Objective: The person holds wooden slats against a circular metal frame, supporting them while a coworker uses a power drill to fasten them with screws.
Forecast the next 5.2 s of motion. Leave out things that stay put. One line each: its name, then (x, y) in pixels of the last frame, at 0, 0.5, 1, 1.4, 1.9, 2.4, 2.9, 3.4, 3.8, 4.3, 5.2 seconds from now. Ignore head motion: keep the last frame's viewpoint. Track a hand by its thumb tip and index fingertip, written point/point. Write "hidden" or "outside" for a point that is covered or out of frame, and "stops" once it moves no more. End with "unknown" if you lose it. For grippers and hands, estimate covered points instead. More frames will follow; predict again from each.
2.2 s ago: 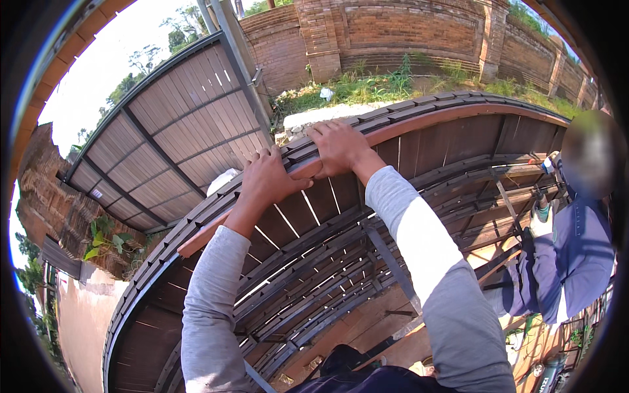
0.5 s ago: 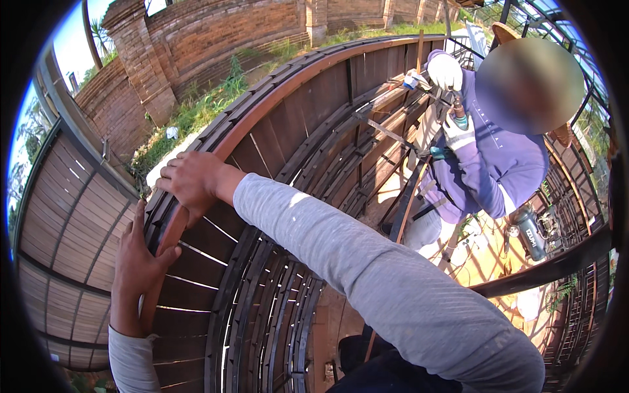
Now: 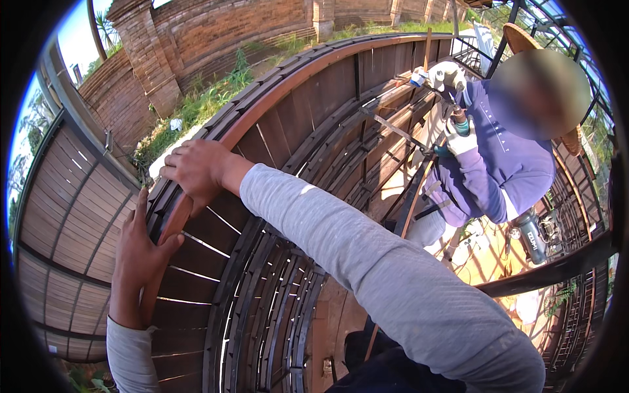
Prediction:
left hand: (176, 240)/(140, 187) (182, 240)/(139, 183) (182, 232)/(142, 193) (185, 232)/(147, 192) (182, 232)/(147, 192) (183, 232)/(147, 192) (186, 227)/(147, 192) stops

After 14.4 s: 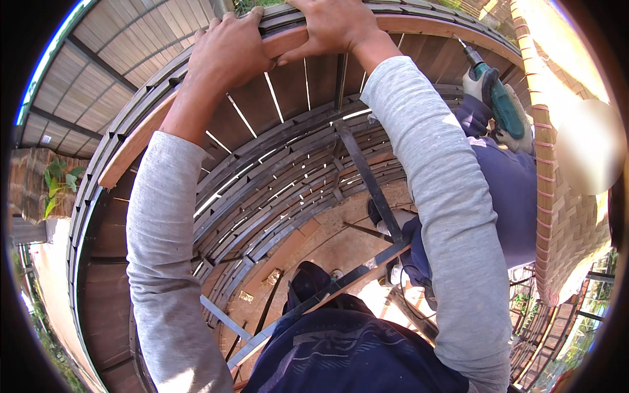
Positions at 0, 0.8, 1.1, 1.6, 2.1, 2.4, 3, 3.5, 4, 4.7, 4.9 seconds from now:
long reddish-brown wooden slat: (392, 24) (393, 24) (392, 25) (392, 24) (402, 26) (409, 27) (309, 27) (313, 25) (393, 43) (401, 28) (403, 23)
left hand: (271, 59)/(255, 6) (272, 55)/(249, 16) (277, 54)/(253, 16) (274, 62)/(256, 8) (291, 68)/(271, 12) (208, 110)/(160, 45) (58, 103)/(103, 88) (127, 84)/(115, 91) (106, 114)/(108, 100) (121, 120)/(114, 102) (201, 125)/(146, 47)
right hand: (282, 56)/outside (278, 59)/(295, 3) (281, 55)/outside (283, 58)/outside (303, 57)/outside (311, 55)/outside (319, 30)/outside (316, 28)/outside (297, 40)/outside (283, 52)/outside (289, 57)/(302, 1)

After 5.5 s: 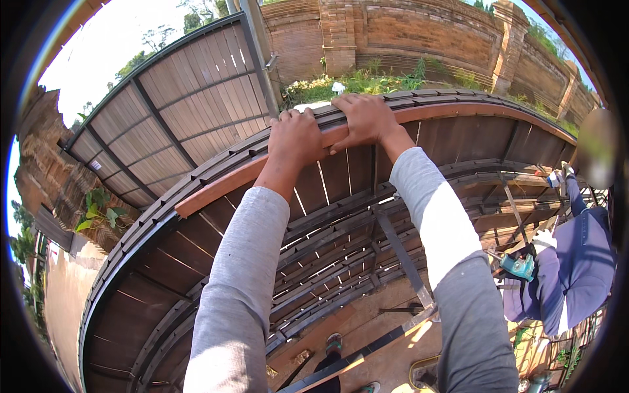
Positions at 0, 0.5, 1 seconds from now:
long reddish-brown wooden slat: (410, 114) (408, 113) (378, 118)
right hand: (333, 150)/(335, 102) (329, 148)/(335, 100) (290, 114)/(309, 112)

